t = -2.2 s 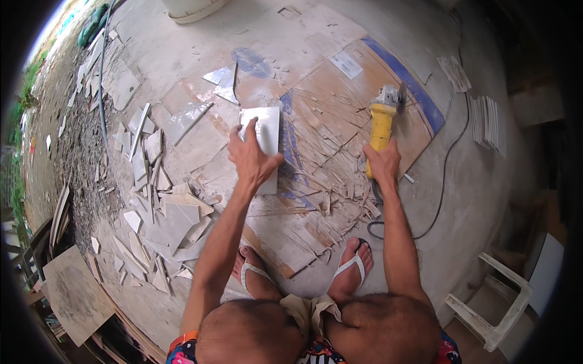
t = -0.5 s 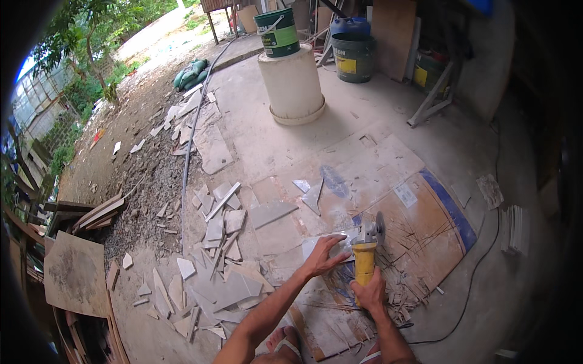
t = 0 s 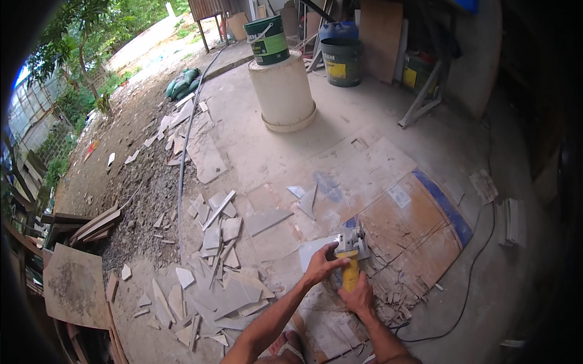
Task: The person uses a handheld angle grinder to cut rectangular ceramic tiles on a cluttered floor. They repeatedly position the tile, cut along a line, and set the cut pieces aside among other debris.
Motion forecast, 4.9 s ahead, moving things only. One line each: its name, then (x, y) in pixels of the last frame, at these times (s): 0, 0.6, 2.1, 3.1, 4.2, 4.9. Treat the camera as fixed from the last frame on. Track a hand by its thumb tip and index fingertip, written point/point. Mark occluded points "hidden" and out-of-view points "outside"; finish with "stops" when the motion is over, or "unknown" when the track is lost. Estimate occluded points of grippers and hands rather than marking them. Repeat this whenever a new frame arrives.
yellow angle grinder: (350, 265) (349, 263) (344, 253) (345, 252) (346, 257) (348, 262)
left hand: (347, 259)/(338, 244) (342, 254)/(340, 248) (337, 243)/(335, 245) (337, 242)/(334, 249) (339, 249)/(333, 255) (340, 253)/(333, 257)

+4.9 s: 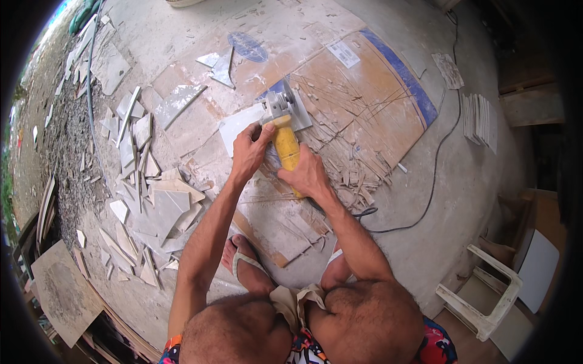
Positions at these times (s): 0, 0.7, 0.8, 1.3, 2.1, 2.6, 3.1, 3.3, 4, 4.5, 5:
yellow angle grinder: (285, 136) (287, 141) (287, 141) (289, 148) (292, 154) (294, 162) (284, 133) (278, 121) (285, 136) (294, 161) (282, 131)
left hand: (272, 125)/(266, 131) (275, 131)/(269, 136) (276, 131)/(269, 136) (278, 136)/(270, 139) (280, 143)/(274, 145) (282, 151)/(277, 151) (269, 121)/(266, 131) (264, 108)/(261, 120) (273, 125)/(265, 132) (283, 150)/(275, 149) (269, 119)/(264, 126)
right hand: (282, 170)/(299, 155) (283, 176)/(300, 162) (284, 177)/(300, 163) (285, 181)/(301, 167) (287, 188)/(304, 173) (290, 195)/(307, 180) (281, 169)/(297, 153) (275, 156)/(293, 142) (282, 172)/(299, 157) (291, 195)/(307, 179) (280, 166)/(297, 152)

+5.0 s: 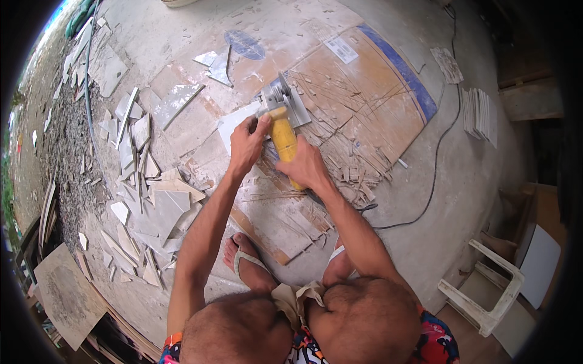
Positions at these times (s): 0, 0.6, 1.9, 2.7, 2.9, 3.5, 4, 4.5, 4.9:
yellow angle grinder: (281, 128) (277, 118) (286, 134) (287, 137) (289, 141) (284, 140) (286, 145) (288, 149) (288, 152)
left hand: (268, 116)/(263, 124) (263, 105)/(260, 116) (273, 121)/(265, 125) (274, 125)/(264, 131) (276, 130)/(266, 133) (267, 128)/(260, 129) (271, 135)/(261, 133) (272, 140)/(263, 136) (272, 141)/(262, 137)
right hand: (279, 164)/(296, 149) (275, 153)/(292, 138) (285, 168)/(300, 152) (287, 172)/(302, 157) (288, 176)/(303, 162) (285, 175)/(299, 160) (287, 179)/(300, 164) (288, 185)/(302, 169) (288, 184)/(302, 168)

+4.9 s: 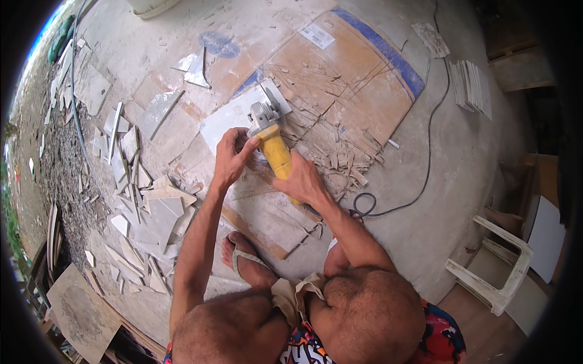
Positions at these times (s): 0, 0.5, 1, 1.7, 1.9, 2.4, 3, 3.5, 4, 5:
yellow angle grinder: (273, 146) (260, 126) (294, 136) (368, 95) (366, 94) (357, 102) (356, 101) (319, 102) (245, 115) (240, 112)
white rectangular ceramic tile: (243, 117) (243, 117) (235, 120) (241, 119) (244, 118) (240, 129) (253, 120) stops
narrow white tile offcut strip: hidden (278, 97) (217, 105) (148, 122) (133, 127) (122, 133) stops
left hand: (255, 136)/(246, 133) (240, 117)/(242, 119) (261, 120)/(249, 104) (239, 88)/(182, 79) (271, 134)/(250, 93) (243, 157)/(249, 111) (246, 128)/(220, 89) (251, 127)/(224, 104) (226, 106)/(225, 109) (224, 101)/(226, 106)
right hand: (276, 178)/(289, 160) (266, 160)/(279, 144) (294, 170)/(308, 153) (354, 114)/(366, 110) (352, 112)/(363, 107) (342, 123)/(359, 119) (342, 123)/(358, 120) (310, 137)/(325, 122) (253, 148)/(265, 128) (249, 143)/(262, 124)

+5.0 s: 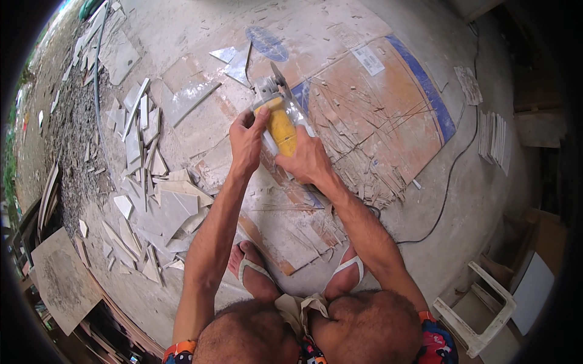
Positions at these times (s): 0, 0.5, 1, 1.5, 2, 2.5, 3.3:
yellow angle grinder: (279, 121) (279, 120) (279, 121) (282, 124) (284, 128) (285, 129) (290, 138)
left hand: (265, 107)/(264, 111) (265, 105)/(264, 110) (266, 107)/(264, 111) (268, 110)/(265, 113) (271, 113)/(268, 117) (272, 116)/(269, 119) (277, 125)/(273, 126)
right hand: (281, 156)/(297, 138) (281, 155)/(297, 138) (282, 157)/(298, 140) (283, 160)/(300, 143) (286, 163)/(303, 145) (288, 166)/(304, 147) (293, 173)/(309, 156)

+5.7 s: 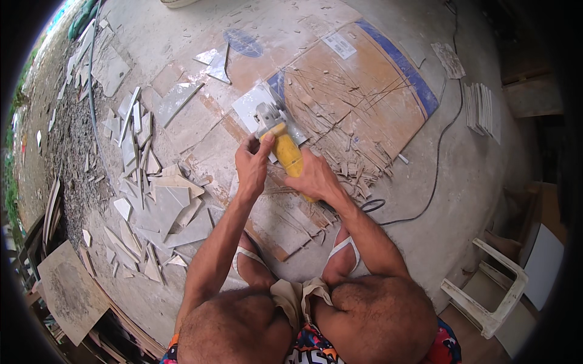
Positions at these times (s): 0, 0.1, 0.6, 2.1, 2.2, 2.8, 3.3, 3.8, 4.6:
yellow angle grinder: (283, 145) (284, 146) (288, 148) (298, 161) (299, 162) (303, 168) (306, 172) (306, 172) (260, 108)
left hand: (269, 133)/(269, 135) (271, 136)/(268, 136) (275, 138)/(269, 135) (285, 152)/(279, 148) (285, 153)/(281, 149) (289, 158)/(285, 155) (294, 164)/(280, 157) (292, 163)/(280, 157) (245, 95)/(247, 101)
right hand: (289, 179)/(303, 159) (289, 180)/(304, 160) (292, 182)/(307, 164) (304, 194)/(318, 177) (304, 195)/(318, 178) (306, 201)/(321, 183) (309, 204)/(323, 187) (310, 204)/(323, 187) (264, 141)/(280, 126)

